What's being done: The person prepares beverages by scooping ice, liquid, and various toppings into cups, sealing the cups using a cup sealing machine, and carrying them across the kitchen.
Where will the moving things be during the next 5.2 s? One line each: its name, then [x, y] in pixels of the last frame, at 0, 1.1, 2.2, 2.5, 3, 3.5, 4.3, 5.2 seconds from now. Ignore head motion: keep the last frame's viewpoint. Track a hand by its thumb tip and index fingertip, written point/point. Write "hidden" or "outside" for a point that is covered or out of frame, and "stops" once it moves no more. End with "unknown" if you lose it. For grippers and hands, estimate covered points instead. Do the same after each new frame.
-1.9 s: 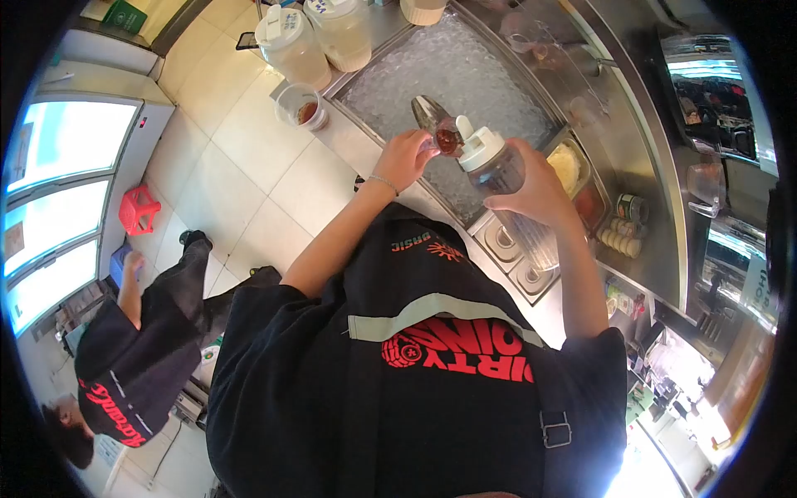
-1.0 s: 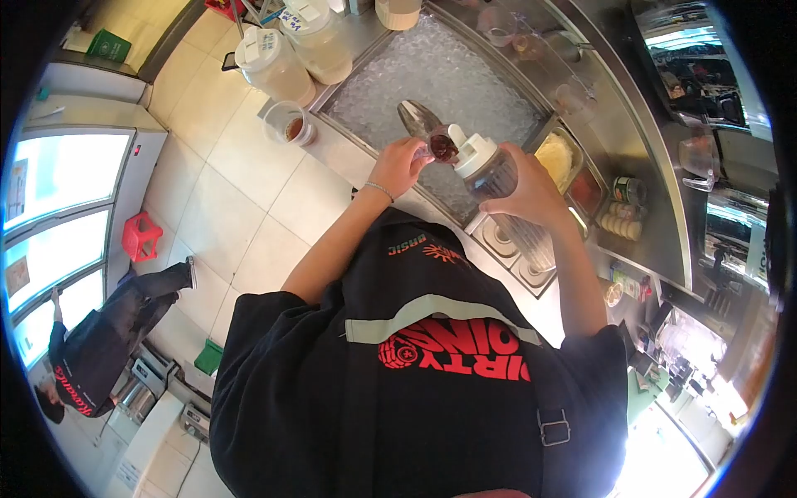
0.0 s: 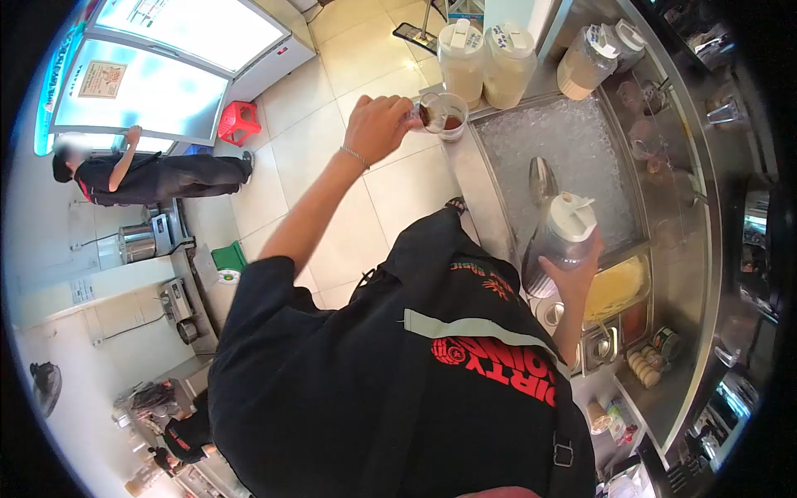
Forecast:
white-lidded pitcher of dark liquid: [560, 243] [572, 297] [574, 356] [583, 355] [584, 341] [584, 285] [557, 53] [544, 58]
small clear measuring cup: [431, 113] [492, 115] [656, 213] [660, 218] [660, 192] [660, 192] [660, 192] hidden
plastic cup of amber tea: [450, 118] [450, 118] [450, 118] [450, 118] [450, 118] [450, 118] [448, 126] [512, 52]
left hand: [417, 120]/[408, 113] [489, 128]/[490, 115] [674, 214]/[676, 208] [673, 222]/[679, 219] [669, 307]/[680, 295] [615, 248]/[645, 222] [462, 135]/[448, 96] [550, 25]/outside
right hand: [543, 258]/[595, 224] [554, 313]/[607, 294] [561, 366]/[592, 386] [565, 365]/[600, 388] [567, 353]/[599, 376] [553, 290]/[614, 276] [536, 64]/[573, 45] [550, 207]/[555, 205]

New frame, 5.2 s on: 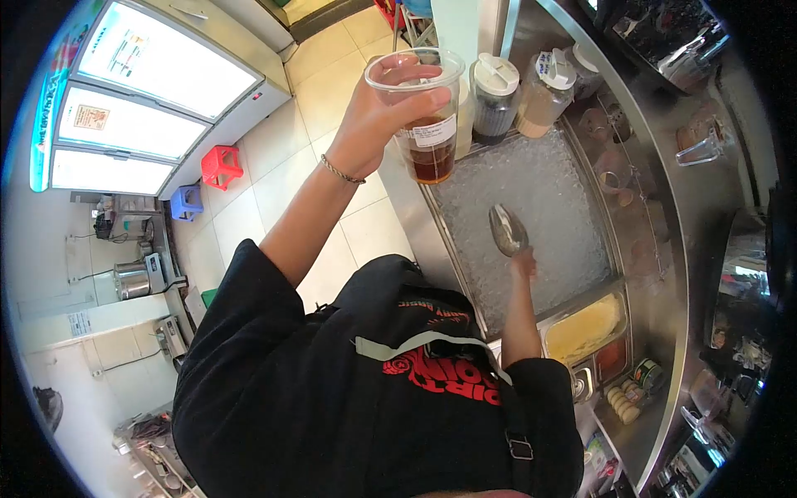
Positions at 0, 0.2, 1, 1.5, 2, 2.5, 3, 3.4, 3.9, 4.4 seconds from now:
plastic cup of amber tea: [423, 122] [436, 116] [480, 193] [513, 244] [476, 194] [494, 230] [513, 226] [515, 293] outside outside
metal ice scoop: [508, 232] [510, 233] [529, 255] [558, 279] [499, 248] [529, 263] [525, 302] [504, 252] stops
left hand: [438, 96]/[417, 61] [455, 93]/[426, 60] [484, 220]/[489, 169] [507, 259]/[524, 228] [480, 217]/[479, 167] [488, 250]/[512, 206] [508, 244]/[535, 198] [495, 321]/[559, 268] outside outside
right hand: [515, 251]/[522, 248] [523, 259]/[533, 242] [551, 281]/[560, 268] [583, 298]/[589, 284] [516, 259]/[524, 250] [558, 284]/[566, 269] [527, 337]/[539, 335] [512, 343]/[530, 337] outside outside

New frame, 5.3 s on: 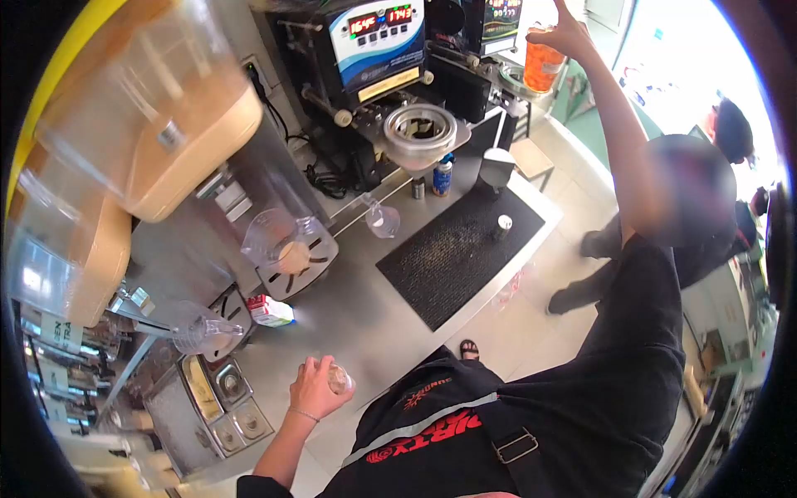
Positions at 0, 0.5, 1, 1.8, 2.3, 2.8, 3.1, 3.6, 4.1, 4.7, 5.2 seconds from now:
plastic cup of amber tea: [543, 60] [535, 60] [540, 83] [618, 175] hidden hidden hidden hidden hidden hidden hidden
plastic cup of milk tea: [336, 380] [397, 182] [382, 126] stops
left hand: [349, 389]/[329, 361] [454, 173]/[428, 110] [450, 103]/[410, 84] [548, 354]/[557, 342] [483, 425]/[479, 420] outside outside outside outside [550, 468]/[531, 456] [542, 269]/[541, 253]
right hand: [529, 35]/outside [515, 44]/[522, 11] [521, 68]/[536, 38] [538, 396]/[541, 390] [527, 465]/[520, 461] outside outside outside outside [585, 497]/[581, 487] [558, 452]/[554, 451]

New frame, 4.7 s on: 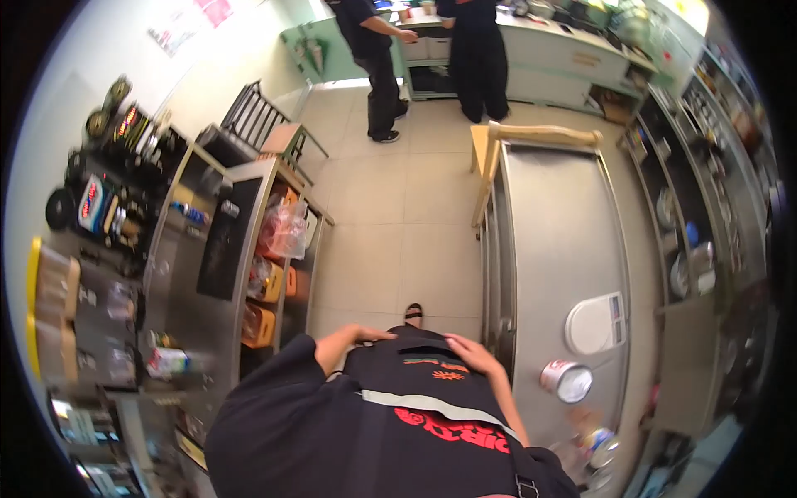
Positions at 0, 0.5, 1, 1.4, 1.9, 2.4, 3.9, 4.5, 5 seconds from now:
left hand: [395, 337]/[385, 339] [175, 222]/[173, 215] [118, 208]/[104, 199] stops
right hand: [449, 343]/[447, 335] [427, 316]/[432, 317] [329, 234]/[334, 235] [222, 162]/[217, 159] [142, 140]/[131, 137] [142, 143]/[130, 139] unknown

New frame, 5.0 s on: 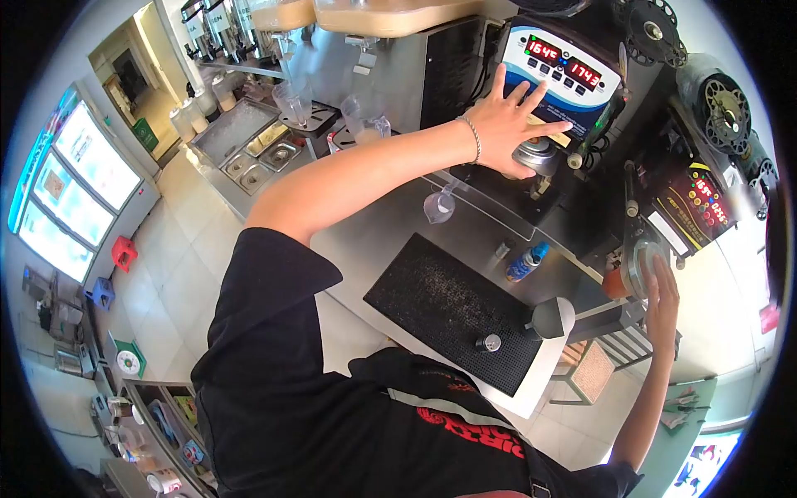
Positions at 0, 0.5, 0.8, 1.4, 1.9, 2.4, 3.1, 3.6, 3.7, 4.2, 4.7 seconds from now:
plastic cup of amber tea: [625, 276] [648, 278] [712, 302] [645, 462] [628, 470] [579, 462] outside outside outside outside hidden
plastic cup of milk tea: [520, 158] [520, 158] [503, 177] [495, 172] [503, 133] [635, 328] [663, 448] [649, 477] [646, 490] hidden hidden
left hand: [530, 170]/[570, 129] [530, 165]/[570, 124] [530, 179]/[552, 153] [522, 190]/[546, 170] [529, 147]/[564, 119] [704, 368]/[692, 331] [695, 441]/[689, 440] [671, 473]/[660, 487] [666, 488]/outside unknown
right hand: [653, 276]/[656, 255] [659, 274]/[669, 245] [743, 304]/[748, 287] [629, 474]/[646, 445] [612, 481]/[622, 462] [575, 473]/[581, 463] outside outside outside unknown

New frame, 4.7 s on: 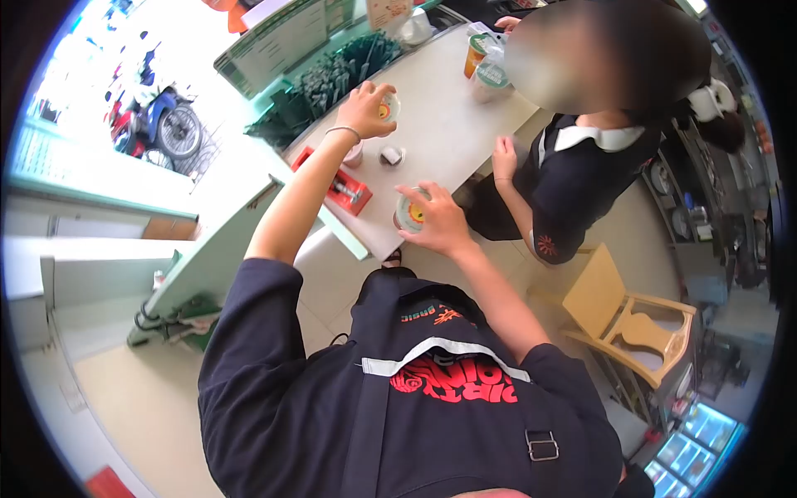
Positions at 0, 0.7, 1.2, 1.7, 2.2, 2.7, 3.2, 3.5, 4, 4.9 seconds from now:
plastic cup of amber tea: [415, 214] [383, 167] stops
left hand: [390, 126]/[394, 92] [371, 94]/[370, 64] [320, 218]/[324, 219] [326, 215]/[323, 217] [327, 211]/[319, 214] [326, 210]/[320, 213] [327, 210]/[318, 213] [326, 209]/[319, 212] [327, 209]/[319, 212] [335, 212]/[326, 208]
right hand: [406, 231]/[399, 189] [397, 164]/[419, 139] [421, 197]/[439, 172] [426, 208]/[439, 176] [428, 208]/[440, 174] [422, 206]/[440, 173] unknown

